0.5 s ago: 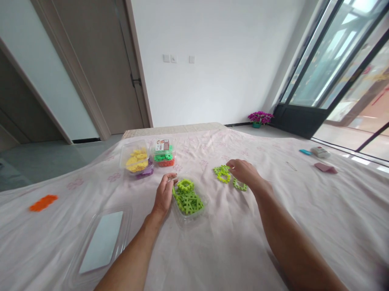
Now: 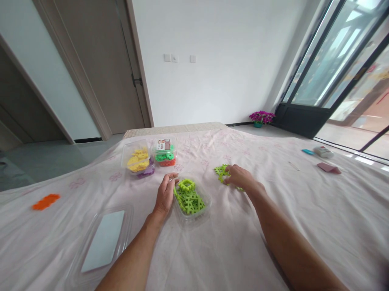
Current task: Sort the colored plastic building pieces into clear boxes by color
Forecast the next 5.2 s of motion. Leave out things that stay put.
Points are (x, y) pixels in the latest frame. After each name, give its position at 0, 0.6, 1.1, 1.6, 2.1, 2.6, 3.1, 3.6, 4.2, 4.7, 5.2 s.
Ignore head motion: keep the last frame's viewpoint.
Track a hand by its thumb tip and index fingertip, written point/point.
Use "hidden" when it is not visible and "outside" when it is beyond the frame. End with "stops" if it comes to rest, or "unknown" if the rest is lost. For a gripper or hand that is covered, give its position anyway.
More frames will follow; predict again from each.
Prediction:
yellow-green ring building piece: (224, 176) (203, 176) (186, 186) stops
lime green ring building piece: (241, 188) (241, 188) (241, 188) (241, 188) (244, 187) (219, 176) (193, 202) stops
lime green square building piece: (227, 169) (227, 169) (227, 169) (227, 169) (227, 169) (227, 169) (227, 169) (226, 169) (225, 170) (222, 169) (199, 172)
right hand: (226, 181)/(226, 173) (203, 175)/(203, 172) (196, 183)/(191, 182) (203, 179)/(197, 172) (248, 183)/(240, 180) (226, 177)/(222, 174) (201, 191)/(195, 189) (220, 170)/(218, 161) (224, 173)/(222, 169) (226, 167)/(223, 167) (204, 168)/(199, 166)

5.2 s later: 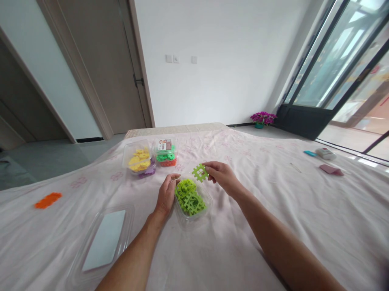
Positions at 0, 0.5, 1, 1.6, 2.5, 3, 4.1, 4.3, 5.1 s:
lime green square building piece: (200, 172) (188, 187) hidden hidden hidden hidden hidden hidden hidden
lime green square building piece: (219, 171) (219, 171) (216, 173) (209, 171) (196, 185) (189, 181) (187, 188) stops
clear lid with label: (105, 241) (105, 241) (105, 241) (105, 241) (105, 241) (105, 241) (105, 241) (105, 241) (80, 260)
left hand: (176, 180)/(179, 177) (177, 180)/(179, 177) (181, 185)/(181, 177) (180, 184)/(181, 177) (180, 184)/(181, 177) (179, 183)/(181, 178) (177, 179)/(179, 175) (171, 175)/(172, 170) (112, 230)/(110, 210)
right hand: (205, 168)/(200, 167) (216, 172)/(211, 163) (219, 176)/(218, 170) (216, 168)/(211, 161) (204, 188)/(197, 181) (198, 180)/(194, 171) (196, 193)/(192, 185) (201, 184)/(197, 178) (206, 185)/(201, 183)

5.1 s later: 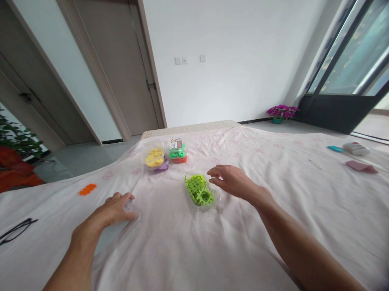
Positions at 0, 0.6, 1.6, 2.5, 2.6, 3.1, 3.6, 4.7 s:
clear box of lime green pieces: (201, 192) (201, 192) (201, 192) (203, 192) (204, 191) (201, 195) (204, 198) (210, 199)
clear lid with label: (114, 232) (163, 199) (195, 183) (206, 184) (206, 184) (202, 188) (204, 190) (210, 192)
left hand: (135, 214)/(133, 199) (158, 174)/(156, 173) (176, 163)/(181, 164) (192, 174)/(189, 168) (192, 173)/(189, 168) (193, 175)/(189, 167) (197, 183)/(190, 173) (202, 198)/(202, 193)
right hand: (212, 179)/(208, 177) (212, 176)/(207, 170) (207, 177)/(201, 172) (212, 170)/(212, 162) (212, 171)/(211, 164) (210, 174)/(208, 168) (211, 170)/(207, 176) (212, 172)/(212, 179)

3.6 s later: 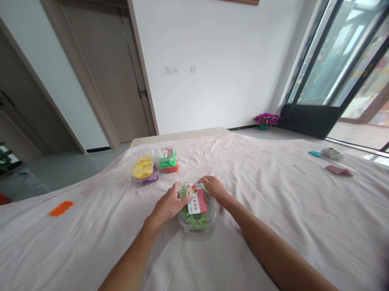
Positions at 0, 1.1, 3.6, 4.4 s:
clear box of lime green pieces: (196, 211) (202, 212) (234, 157) (236, 162)
clear lid with label: (196, 203) (203, 205) (235, 153) (236, 157)
left hand: (189, 195)/(181, 184) (194, 213)/(194, 206) (183, 207)/(186, 198) (184, 207)/(187, 197)
right hand: (203, 180)/(199, 186) (204, 182)/(204, 189) (240, 161)/(240, 162) (254, 158)/(254, 156)

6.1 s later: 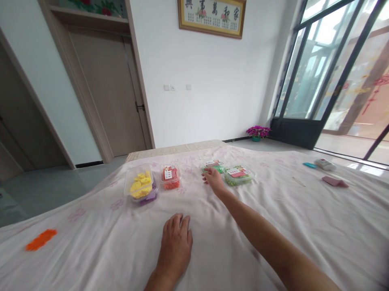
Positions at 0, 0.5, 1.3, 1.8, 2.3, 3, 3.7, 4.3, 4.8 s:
clear box of lime green pieces: (238, 176) (234, 176) (227, 175) stops
clear lid with label: (238, 171) (233, 171) (227, 170) stops
clear box of red pieces: (171, 178) (171, 178) (171, 178) (171, 178) (176, 174) (189, 167) stops
clear box of yellow pieces: (140, 184) (140, 184) (140, 184) (140, 184) (140, 184) (140, 184) (152, 182) (196, 182) (198, 177)
left hand: (186, 230)/(190, 218) (186, 231)/(190, 218) (185, 231)/(190, 218) (184, 230)/(187, 215) (184, 231)/(188, 217) (183, 231)/(188, 216) (170, 217)/(168, 207) (170, 218)/(167, 206) (146, 204)/(132, 199)

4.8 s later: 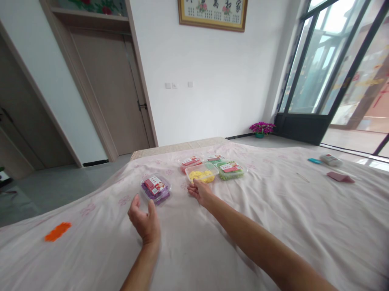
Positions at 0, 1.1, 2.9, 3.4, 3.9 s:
clear box of purple pieces: (156, 189) (173, 172) (171, 174) (171, 177) hidden
left hand: (152, 199)/(139, 195) (187, 164)/(187, 161) (185, 168)/(186, 167) (175, 166)/(174, 161) unknown
right hand: (194, 180)/(195, 182) (204, 197)/(201, 194) unknown

